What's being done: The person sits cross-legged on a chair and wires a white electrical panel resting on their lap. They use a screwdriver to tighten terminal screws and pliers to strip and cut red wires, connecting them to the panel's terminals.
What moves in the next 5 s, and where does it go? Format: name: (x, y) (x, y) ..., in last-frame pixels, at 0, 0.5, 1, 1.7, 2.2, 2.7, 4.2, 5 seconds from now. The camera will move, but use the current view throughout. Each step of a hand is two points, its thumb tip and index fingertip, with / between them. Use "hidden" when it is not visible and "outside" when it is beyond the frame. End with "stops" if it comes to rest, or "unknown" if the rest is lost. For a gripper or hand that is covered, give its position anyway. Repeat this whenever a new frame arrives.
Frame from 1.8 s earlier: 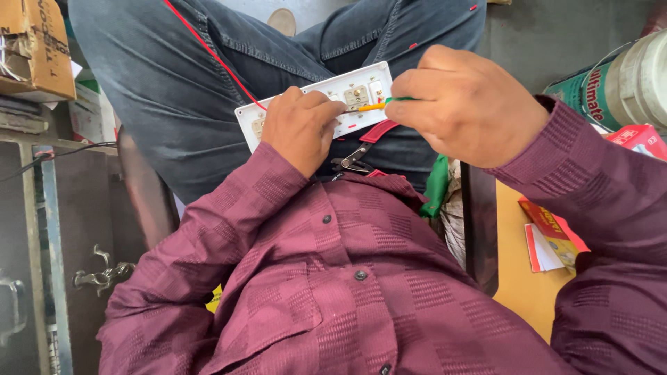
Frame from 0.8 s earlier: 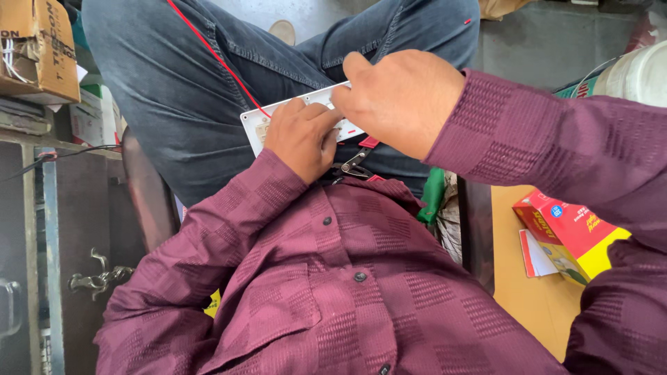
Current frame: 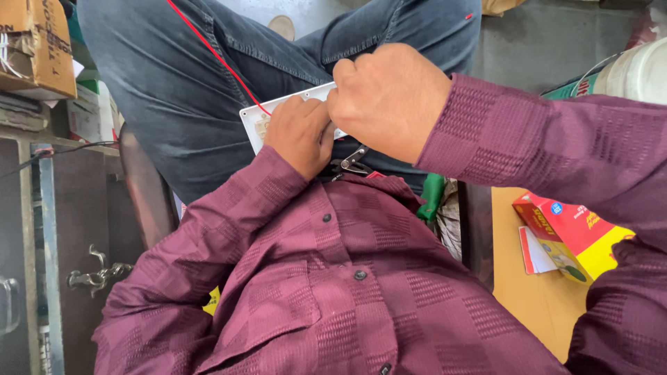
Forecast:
long red wire: (217, 56) (217, 56) (217, 56) (217, 56) (217, 56) (217, 56) (238, 49) (226, 55)
left hand: (331, 126)/(329, 119) (329, 129)/(335, 96) (328, 133)/(332, 94) (324, 129)/(338, 100) (325, 128)/(338, 104) (322, 131)/(322, 123) (268, 137)/(335, 77) (278, 107)/(294, 30)
right hand: (358, 114)/(365, 102) (361, 125)/(367, 116) (370, 131)/(378, 118) (372, 121)/(378, 115) (368, 128)/(375, 119) (342, 131)/(353, 121) (325, 161)/(313, 137) (333, 138)/(312, 140)

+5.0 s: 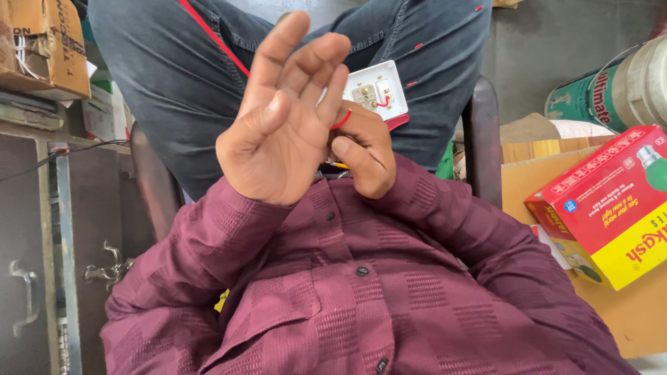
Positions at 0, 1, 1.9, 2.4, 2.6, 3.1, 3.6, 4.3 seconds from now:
red-handled pliers: (390, 125) (377, 148) (385, 147) (384, 146) (384, 126) (387, 123) (403, 121) (403, 121)
long red wire: (230, 54) (178, 95) (213, 80) (193, 87) (194, 92) (227, 92) (208, 99) (204, 101)
left hand: (280, 105)/(297, 28) (284, 143)/(289, 137) (296, 150)/(303, 149) (295, 129)/(293, 125) (315, 126)/(308, 123) (318, 116)/(321, 127) (291, 116)/(284, 90) (285, 118)/(291, 95)
right hand: (337, 136)/(317, 138) (387, 149)/(368, 139) (396, 142)/(399, 128) (382, 139)/(377, 128) (337, 130)/(332, 117) (318, 125)/(322, 117) (328, 124)/(321, 121) (323, 127)/(325, 120)

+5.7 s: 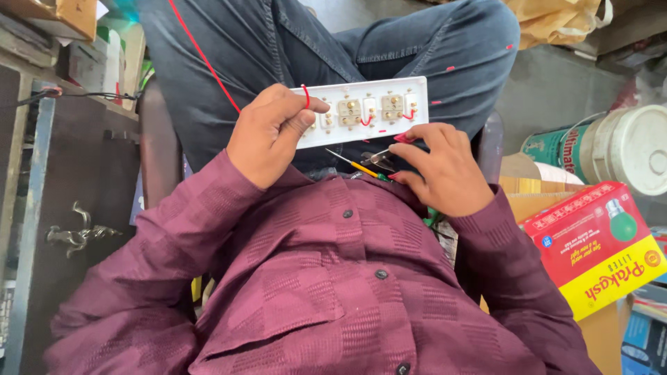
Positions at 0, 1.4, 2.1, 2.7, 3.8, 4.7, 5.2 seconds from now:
red-handled pliers: (397, 157) (401, 147) (397, 150) (391, 146) (413, 152) (394, 152) (436, 133)
long red wire: (213, 71) (260, 40) (244, 38) (255, 29) (254, 22) (266, 15) (283, 33)
short red wire piece: hidden hidden hidden hidden (361, 114) (367, 122) (366, 128)
left hand: (312, 116)/(323, 105) (359, 135)/(364, 130) (350, 122)/(364, 100) (338, 98)/(367, 87) (357, 125)/(365, 112) (358, 133)/(364, 123) (344, 180)/(368, 179)
right hand: (400, 179)/(397, 148) (390, 166)/(395, 121) (380, 180)/(382, 133) (382, 172)/(373, 117) (397, 175)/(392, 131) (379, 174)/(375, 141) (397, 158)/(394, 148)

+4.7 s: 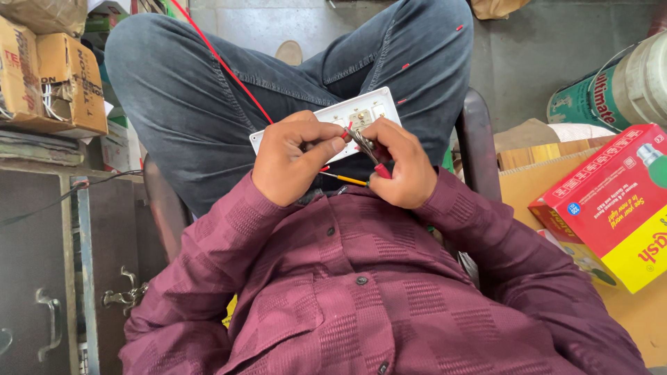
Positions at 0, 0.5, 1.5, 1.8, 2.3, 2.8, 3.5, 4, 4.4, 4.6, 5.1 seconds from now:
red-handled pliers: (375, 155) (404, 128) (372, 190) stops
long red wire: (227, 69) (236, 82) (228, 69) (235, 68) (229, 67) (202, 80) (203, 78) (245, 72) (209, 74) (212, 73) (224, 71)
short red wire piece: (345, 133) (345, 139) (345, 150) (347, 150) (347, 152) (363, 130) (360, 147) (364, 137) (362, 141) (358, 147) (353, 148)
left hand: (339, 146)/(343, 135) (330, 194)/(350, 188) (334, 147)/(340, 137) (337, 150)/(341, 141) (340, 150)/(342, 141) (356, 161)/(354, 154) (349, 160)/(346, 153) (342, 147)/(344, 146) (346, 150)/(336, 140) (348, 151)/(342, 138) (342, 150)/(336, 146)
right hand: (374, 178)/(362, 148) (382, 159)/(377, 150) (347, 157)/(345, 153) (348, 163)/(353, 158) (349, 166)/(350, 164) (356, 139)/(364, 142) (364, 144)/(366, 143) (366, 145)/(367, 137) (368, 145)/(372, 136) (363, 150)/(369, 141) (356, 155)/(366, 146)

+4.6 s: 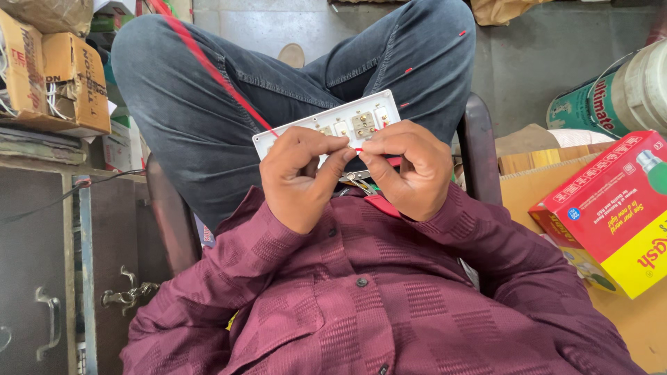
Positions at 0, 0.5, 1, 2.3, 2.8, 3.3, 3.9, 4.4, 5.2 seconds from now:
long red wire: (216, 74) (227, 72) (213, 72) (198, 78) (204, 77) (201, 81) (196, 111) (152, 135) (152, 135)
short red wire piece: (360, 150) (354, 151) (360, 146) (362, 152) (355, 157) (355, 154) (322, 163) (303, 160) (298, 160)
left hand: (350, 154)/(344, 141) (343, 152)/(338, 149) (351, 152)/(348, 139) (336, 158)/(345, 141) (342, 162)/(343, 152) (344, 161)/(343, 147) (303, 172)/(303, 154) (289, 167)/(292, 157) (294, 167)/(286, 161)
right hand: (364, 153)/(371, 144) (357, 157)/(368, 149) (363, 155)/(368, 145) (368, 157)/(368, 149) (361, 162)/(362, 154) (358, 156)/(366, 145) (334, 161)/(332, 152) (316, 160)/(313, 160) (307, 160)/(307, 158)

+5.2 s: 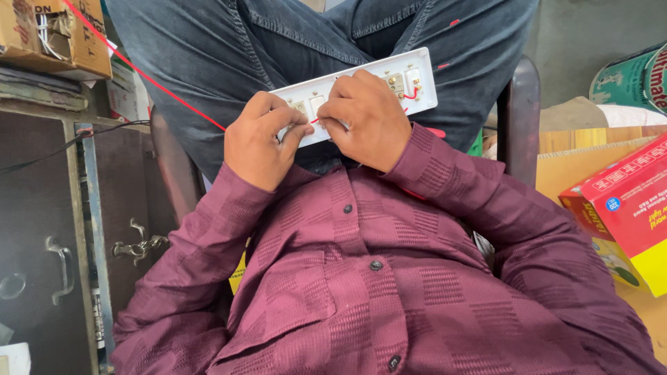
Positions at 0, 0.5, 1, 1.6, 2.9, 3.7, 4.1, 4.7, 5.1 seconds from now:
green and yellow screwdriver: hidden hidden hidden hidden (391, 157) (336, 113) (336, 116) (316, 130) (325, 136)
short red wire piece: (315, 121) (315, 120) (314, 119) (315, 120) (325, 110) stops
left hand: (310, 128)/(301, 121) (304, 127)/(305, 119) (297, 127)/(307, 119) (305, 127)/(300, 119) (328, 142)/(302, 104) (317, 119)/(318, 110) stops
right hand: (325, 121)/(325, 118) (326, 123)/(325, 119) (322, 122)/(322, 120) (323, 124)/(322, 119) (420, 174)/(417, 156) (394, 118)/(375, 102) (379, 118)/(372, 107) (357, 149)/(357, 133) (352, 154)/(368, 142)

